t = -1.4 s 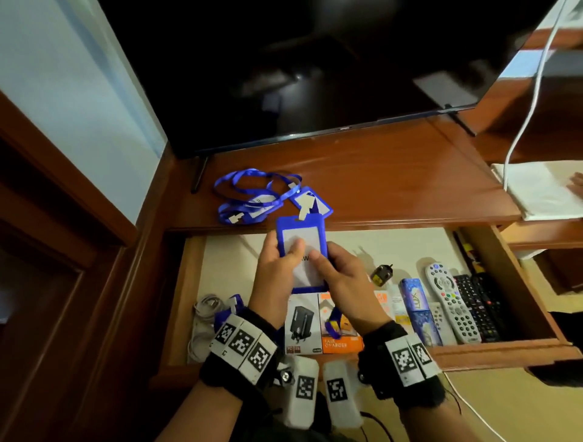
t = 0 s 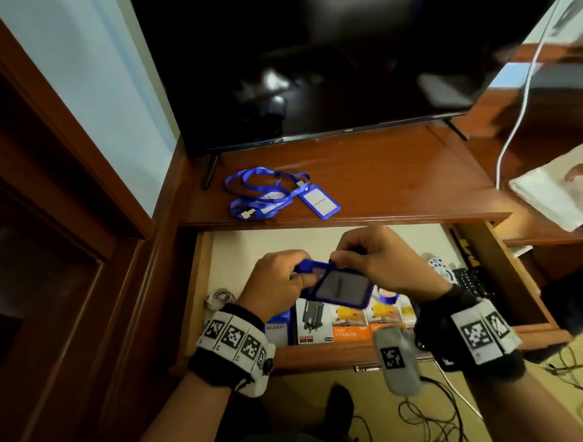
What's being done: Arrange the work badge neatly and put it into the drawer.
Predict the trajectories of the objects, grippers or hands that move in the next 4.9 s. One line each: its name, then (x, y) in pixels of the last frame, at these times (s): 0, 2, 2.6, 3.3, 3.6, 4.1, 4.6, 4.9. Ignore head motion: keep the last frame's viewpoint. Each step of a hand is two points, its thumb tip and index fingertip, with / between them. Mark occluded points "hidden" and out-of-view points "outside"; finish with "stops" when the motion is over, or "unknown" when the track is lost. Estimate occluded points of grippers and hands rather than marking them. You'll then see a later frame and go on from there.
blue work badge with lanyard: (337, 285) (322, 220) (287, 266) (284, 306) (288, 313) (305, 309) stops
blue work badge with lanyard: (319, 201) (319, 201) (319, 201) (340, 203) (364, 210) (373, 216) (345, 230) (348, 233)
left hand: (319, 275)/(312, 276) (285, 235)/(290, 224) (270, 270)/(271, 267) (289, 296)/(288, 293) (285, 312)/(288, 300) (327, 256)/(318, 256) (351, 205)/(355, 194) (365, 214)/(371, 206)
right hand: (329, 254)/(339, 267) (294, 231)/(297, 248) (322, 214)/(320, 212) (350, 223)/(343, 208) (370, 215)/(369, 208) (365, 223)/(369, 221) (366, 200)/(373, 201) (378, 174)/(373, 208)

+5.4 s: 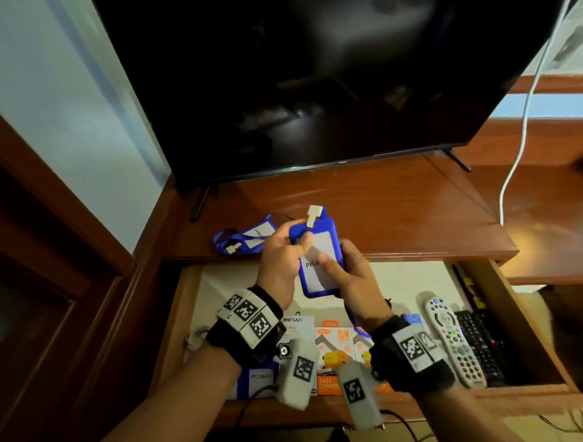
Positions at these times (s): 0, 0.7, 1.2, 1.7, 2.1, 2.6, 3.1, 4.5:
blue work badge with lanyard: (318, 258) (325, 309) (312, 249) (318, 267) (340, 315) (306, 259) (315, 351) (216, 358)
left hand: (310, 236)/(312, 223) (302, 302)/(314, 299) (289, 263)/(293, 259) (305, 280)/(301, 273) (312, 309)/(320, 302) (286, 269)/(286, 265) (287, 339)/(289, 333) (225, 351)/(221, 348)
right hand: (317, 254)/(318, 255) (326, 302)/(320, 301) (354, 253)/(327, 285) (320, 286)/(323, 295) (337, 299)/(345, 301) (311, 301)/(308, 317) (314, 311)/(322, 324) (250, 259)/(244, 224)

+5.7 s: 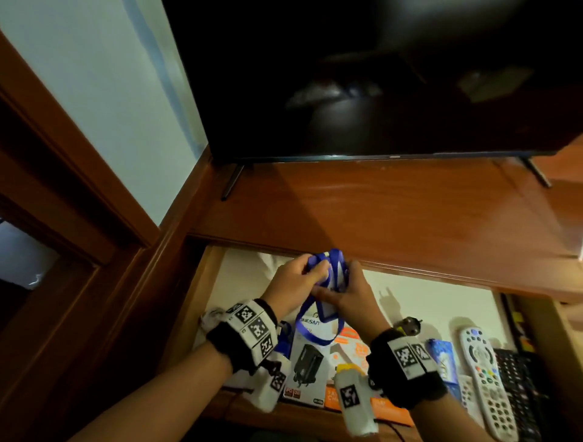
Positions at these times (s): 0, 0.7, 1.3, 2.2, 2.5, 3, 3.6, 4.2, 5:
blue work badge with lanyard: (329, 283) (358, 316) (350, 330) (333, 349) (333, 277) (328, 323) (314, 240) (318, 380) (315, 311)
left hand: (330, 260)/(328, 271) (349, 275)/(352, 276) (354, 278)/(364, 284) (304, 316)/(318, 305) (299, 265)/(309, 259) (308, 296)/(302, 295) (285, 243)/(292, 234) (293, 340)/(293, 344) (287, 301)/(297, 290)
right hand: (311, 286)/(329, 268) (451, 308)/(442, 308) (397, 277)/(394, 304) (332, 317)/(331, 326) (345, 305)/(327, 316) (328, 295)/(336, 309) (322, 289)/(329, 320) (310, 323)/(324, 344) (348, 316)/(335, 324)

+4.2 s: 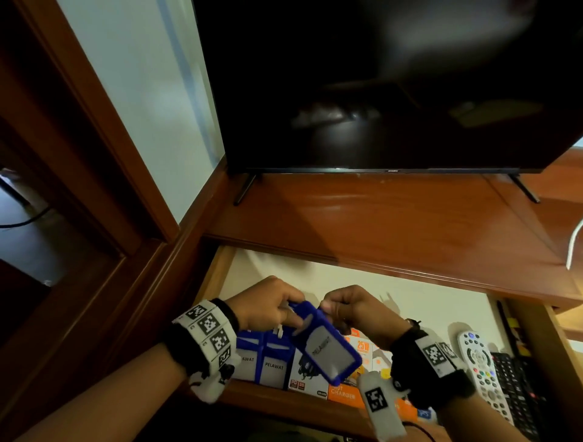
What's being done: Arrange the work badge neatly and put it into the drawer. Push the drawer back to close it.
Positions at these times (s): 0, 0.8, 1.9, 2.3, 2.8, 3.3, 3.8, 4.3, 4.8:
blue work badge with lanyard: (324, 345) (321, 293) (283, 358) (284, 354) (282, 357) (287, 343) (287, 343) (287, 343) hidden
small black plug adapter: (411, 329) (411, 329) (401, 325) (368, 306) (366, 328) (369, 329) (369, 329) (369, 329) hidden
wooden drawer: (378, 339) (378, 339) (378, 339) (378, 339) (378, 339) (378, 339) (353, 345) (359, 310) (355, 295)
left hand: (301, 321)/(301, 323) (295, 287)/(305, 278) (287, 345)/(281, 330) (284, 341)/(296, 316) (285, 345)/(287, 318) (320, 371)/(322, 352) (343, 436)/(349, 398) (349, 351)/(355, 300) (347, 287)/(359, 232)
right hand: (317, 303)/(329, 323) (350, 304)/(339, 311) (404, 324)/(400, 319) (369, 312)/(366, 302) (370, 327)/(360, 322) (398, 406)/(406, 397) outside/(427, 431) (409, 356)/(410, 304) (404, 294)/(403, 243)

